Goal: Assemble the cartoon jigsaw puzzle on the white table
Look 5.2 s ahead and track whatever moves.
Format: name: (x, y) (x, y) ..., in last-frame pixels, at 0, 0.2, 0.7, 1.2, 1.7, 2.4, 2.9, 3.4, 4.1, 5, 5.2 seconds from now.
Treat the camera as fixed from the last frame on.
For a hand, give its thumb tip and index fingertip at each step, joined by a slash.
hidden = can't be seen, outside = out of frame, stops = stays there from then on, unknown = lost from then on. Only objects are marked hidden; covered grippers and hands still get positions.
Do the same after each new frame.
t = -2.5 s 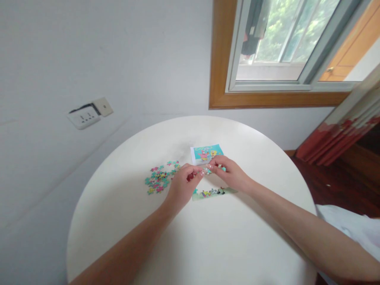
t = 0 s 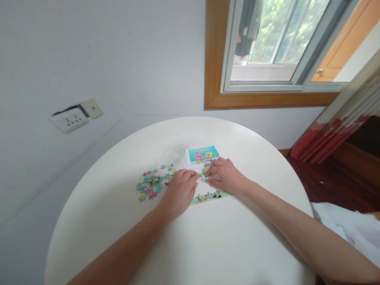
right hand: (209, 182)/(208, 178) (210, 183)/(210, 178) (214, 183)/(209, 178) (212, 184)/(213, 180) (211, 183)/(210, 180) (208, 181)/(208, 177) (210, 181)/(208, 179) (213, 181)/(208, 181) (213, 179)/(208, 180) (216, 177)/(211, 172) (216, 176)/(211, 172)

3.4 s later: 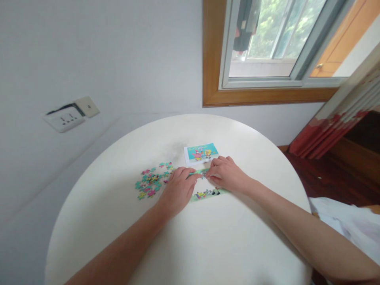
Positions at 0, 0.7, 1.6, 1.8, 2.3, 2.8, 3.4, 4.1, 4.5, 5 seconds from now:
left hand: (194, 182)/(202, 177) (193, 182)/(202, 177) (188, 178)/(194, 173) (188, 178)/(194, 174) (188, 177)/(194, 174) (187, 178)/(194, 174) (184, 175)/(192, 171) (181, 176)/(190, 171) stops
right hand: (211, 178)/(207, 178) (211, 176)/(206, 177) (215, 174)/(209, 169) (215, 173)/(209, 169) (215, 171)/(209, 169) (215, 171)/(209, 170) (227, 165)/(217, 168) stops

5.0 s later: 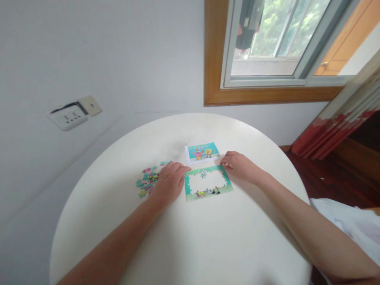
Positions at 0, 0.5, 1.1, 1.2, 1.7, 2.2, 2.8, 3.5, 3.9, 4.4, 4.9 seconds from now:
left hand: (181, 175)/(190, 171) (182, 175)/(190, 171) (179, 174)/(185, 174) (179, 174)/(186, 173) (180, 175)/(191, 172) (177, 173)/(189, 169) (150, 173)/(152, 171) (155, 177)/(156, 177) (159, 176)/(161, 176) (162, 175)/(165, 173) (159, 168)/(162, 168)
right hand: (228, 166)/(221, 166) (228, 165)/(221, 167) (228, 166)/(221, 166) (228, 165)/(221, 166) (223, 168)/(215, 170) (219, 171)/(209, 172) (218, 173)/(206, 175) (219, 172)/(208, 174) stops

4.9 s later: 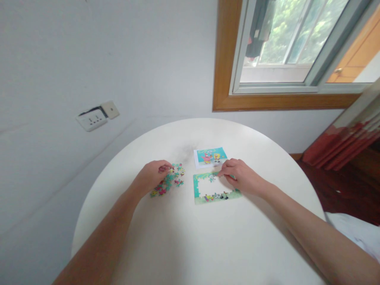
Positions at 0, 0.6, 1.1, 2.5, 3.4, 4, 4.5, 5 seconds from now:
left hand: (170, 170)/(172, 169) (153, 172)/(156, 170) (153, 174)/(157, 172) (158, 175)/(160, 174) (166, 171)/(173, 166) (158, 172)/(163, 167) (159, 173)/(162, 168) (163, 173)/(165, 169)
right hand: (227, 175)/(218, 177) (228, 175)/(219, 177) (228, 175)/(218, 177) (228, 174)/(219, 175) (228, 175)/(219, 175) (205, 164)/(197, 165) (171, 172)/(168, 168) (172, 170)/(168, 169)

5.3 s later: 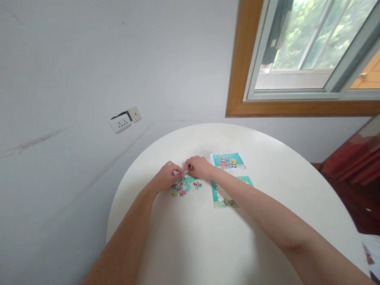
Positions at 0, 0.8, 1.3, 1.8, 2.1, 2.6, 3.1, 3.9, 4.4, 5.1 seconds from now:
teal patterned jigsaw piece: (186, 173) (233, 176) (233, 180) (234, 179) (233, 179) (233, 179) (234, 181) stops
left hand: (184, 175)/(183, 175) (219, 185)/(228, 180) (224, 193)/(234, 186) stops
right hand: (189, 172)/(186, 170) (239, 173)/(233, 175) (239, 178)/(234, 179) (238, 178)/(237, 181) (237, 182)/(237, 182) (237, 176)/(236, 180) (237, 179)/(234, 182) (239, 185)/(234, 180) stops

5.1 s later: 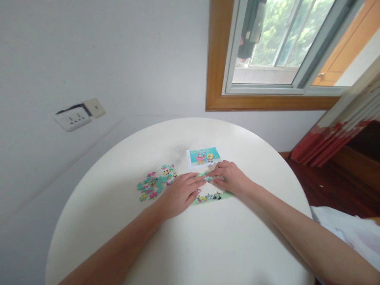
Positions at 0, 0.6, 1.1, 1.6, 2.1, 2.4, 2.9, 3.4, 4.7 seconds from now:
left hand: (199, 191)/(209, 183) (199, 190)/(208, 184) (197, 184)/(206, 180) (166, 164)/(171, 161) (152, 177)/(152, 175) (158, 184)/(161, 177) (153, 174)/(157, 170) (143, 185)/(149, 179) (143, 189)/(149, 184)
right hand: (213, 180)/(208, 177) (216, 178)/(210, 179) (219, 176)/(212, 177) (222, 172)/(215, 173) stops

